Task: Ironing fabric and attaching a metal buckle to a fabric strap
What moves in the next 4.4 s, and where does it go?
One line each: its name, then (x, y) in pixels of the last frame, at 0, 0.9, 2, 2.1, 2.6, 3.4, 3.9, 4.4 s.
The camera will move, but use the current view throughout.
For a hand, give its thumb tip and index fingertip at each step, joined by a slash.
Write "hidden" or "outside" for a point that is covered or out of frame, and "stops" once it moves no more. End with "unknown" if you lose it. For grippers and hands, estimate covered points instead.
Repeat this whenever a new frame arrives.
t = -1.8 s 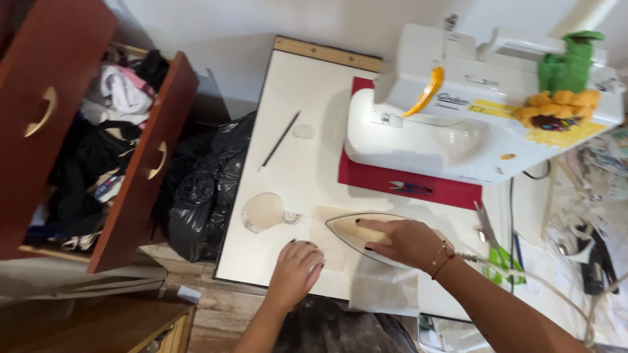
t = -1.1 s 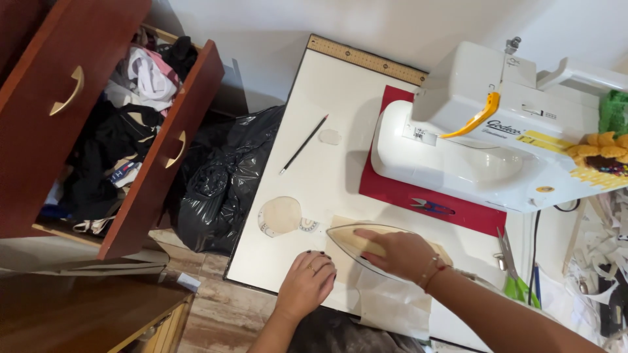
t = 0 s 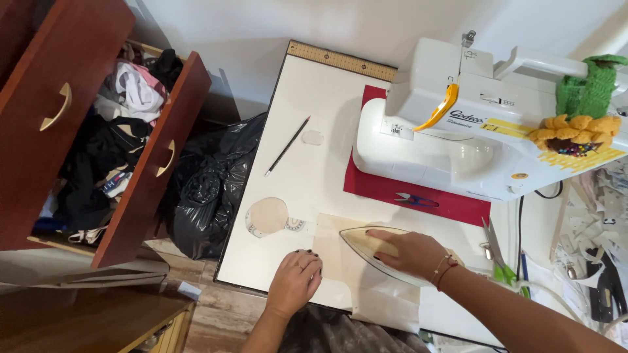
cream clothes iron: (389, 252) (378, 248) (390, 256) (393, 257) (372, 248) stops
right hand: (379, 253)/(370, 234) (363, 252)/(356, 231) (376, 259)/(367, 238) (381, 259)/(373, 239) (356, 253)/(348, 232) (356, 254)/(348, 232) (357, 245)/(356, 223) (362, 243)/(363, 219)

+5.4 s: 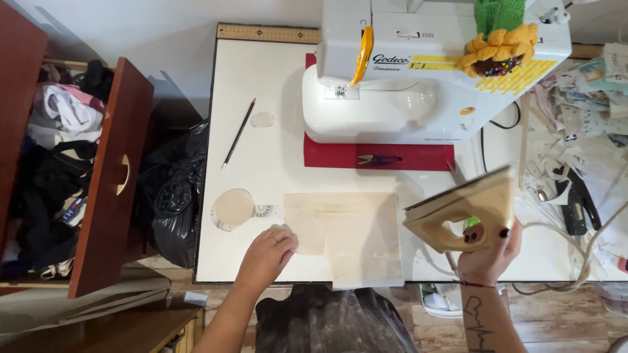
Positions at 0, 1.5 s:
cream clothes iron: (461, 211) (472, 222)
patterned fabric strap: (266, 211) (319, 211)
left hand: (288, 249)/(292, 249) (309, 212)/(311, 208)
right hand: (503, 223)/(495, 215) (496, 253)/(507, 246)

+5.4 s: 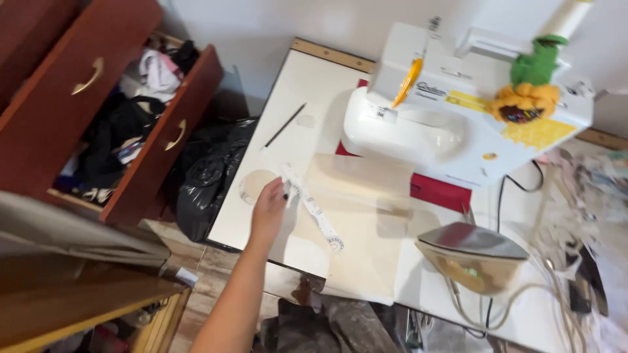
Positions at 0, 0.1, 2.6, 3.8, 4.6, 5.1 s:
cream clothes iron: hidden (471, 256) hidden outside (258, 294) (242, 284)
left hand: (286, 197)/(279, 180) (284, 212)/(285, 203) outside outside outside outside

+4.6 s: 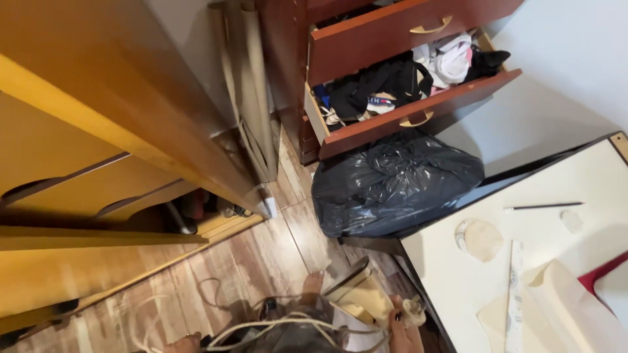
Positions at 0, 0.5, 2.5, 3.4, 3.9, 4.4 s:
cream clothes iron: (359, 297) (345, 271) (252, 239) (257, 238) hidden hidden
left hand: (191, 346)/(196, 348) (219, 328)/(223, 311) (233, 292)/(236, 289) (207, 264)/(205, 264) unknown
right hand: (386, 326)/(387, 309) (367, 292)/(365, 278) (263, 232)/(263, 238) (275, 231)/(284, 220) unknown

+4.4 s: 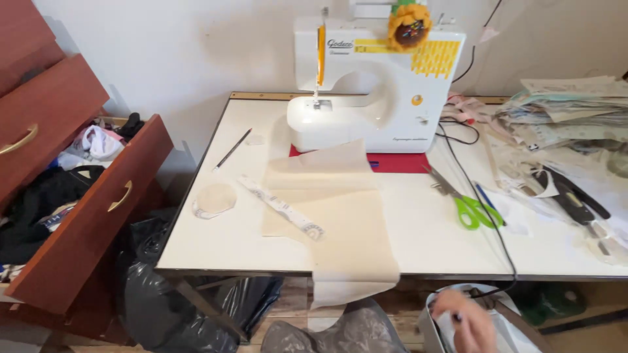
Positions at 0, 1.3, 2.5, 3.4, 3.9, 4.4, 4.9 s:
beige pressing cloth: (329, 216) (329, 216) (329, 216) (303, 163) (471, 115) (459, 123) (447, 132)
patterned fabric strap: (282, 207) (282, 207) (251, 190) (234, 141) (240, 152) (276, 127) (261, 126)
right hand: (454, 312)/(430, 309) (368, 238)/(360, 236) (363, 213)/(358, 201) (362, 146)/(349, 140) (558, 79)/(556, 54) unknown

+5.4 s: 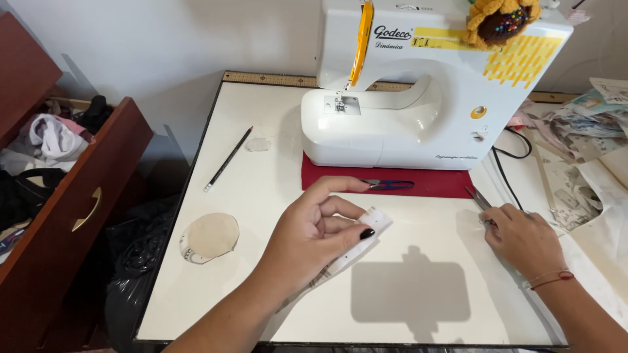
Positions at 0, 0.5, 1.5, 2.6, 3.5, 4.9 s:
patterned fabric strap: (337, 263) (344, 265) (390, 263) (401, 255) (382, 270) (384, 274)
metal buckle clip: (486, 223) (485, 225) (464, 236) (444, 219) (428, 201) (428, 199)
left hand: (366, 230)/(366, 192) (377, 223)/(382, 218) (425, 240)/(422, 217) (426, 229)/(416, 203) (418, 220)/(421, 223) (401, 229)/(413, 218)
right hand: (496, 225)/(489, 218) (495, 233)/(486, 222) (469, 233)/(456, 230) (454, 228)/(431, 217) (437, 222)/(431, 230) (416, 234)/(425, 223)

